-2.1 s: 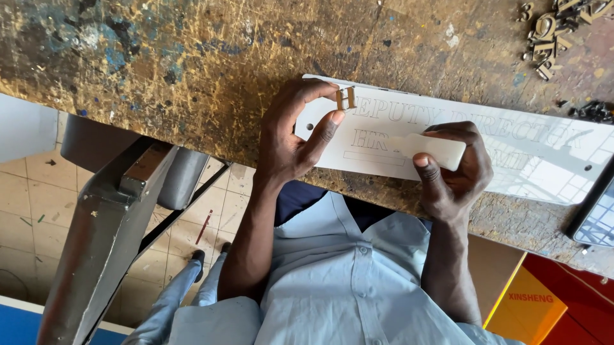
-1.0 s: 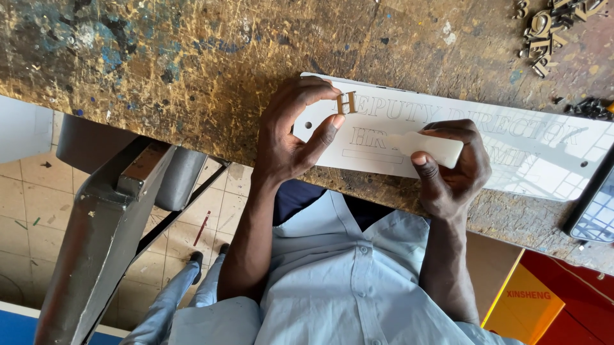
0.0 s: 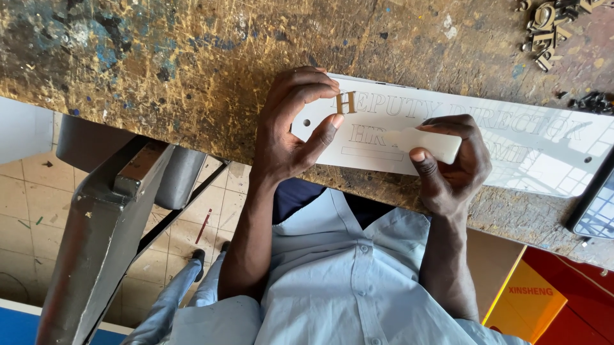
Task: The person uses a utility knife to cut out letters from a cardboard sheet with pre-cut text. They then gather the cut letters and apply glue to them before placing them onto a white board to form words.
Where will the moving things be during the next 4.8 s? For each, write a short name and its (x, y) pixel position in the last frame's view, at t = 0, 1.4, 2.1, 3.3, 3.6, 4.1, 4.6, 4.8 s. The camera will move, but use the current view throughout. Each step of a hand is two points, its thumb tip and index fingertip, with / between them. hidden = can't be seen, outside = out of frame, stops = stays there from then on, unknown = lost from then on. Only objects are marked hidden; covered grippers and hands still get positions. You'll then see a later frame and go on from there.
white plastic glue bottle: (428, 145) (429, 149) (426, 150) (439, 147) stops
right hand: (416, 151)/(427, 133) (418, 153)/(426, 134) (415, 156)/(423, 136) (427, 148)/(434, 132) stops

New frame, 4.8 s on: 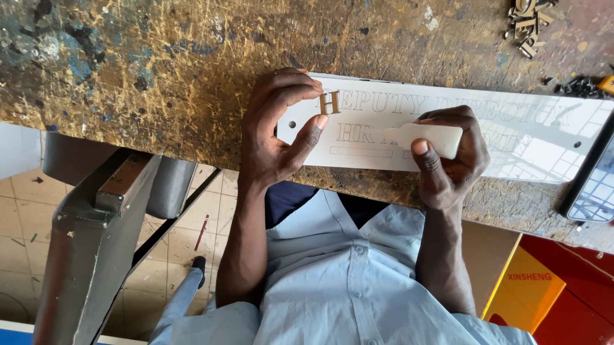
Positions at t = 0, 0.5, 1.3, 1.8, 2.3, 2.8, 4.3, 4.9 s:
gold letter H: (329, 103) (329, 103) (332, 104) (334, 111) (332, 110) (361, 129) (351, 130) (352, 130)
white plastic glue bottle: (430, 139) (428, 144) (457, 130) (436, 62) (435, 30) stops
left hand: (320, 116)/(319, 96) (320, 116)/(318, 97) (322, 117)/(322, 96) (325, 126)/(325, 101) (324, 126)/(322, 102) (351, 139)/(356, 121) (336, 133)/(342, 119) (337, 134)/(342, 122)
right hand: (419, 141)/(425, 124) (418, 145)/(422, 129) (452, 143)/(465, 120) (424, 80)/(450, 40) (560, 81)/(529, 90) (379, 137)/(385, 116) (362, 137)/(364, 125) (363, 137)/(363, 125)

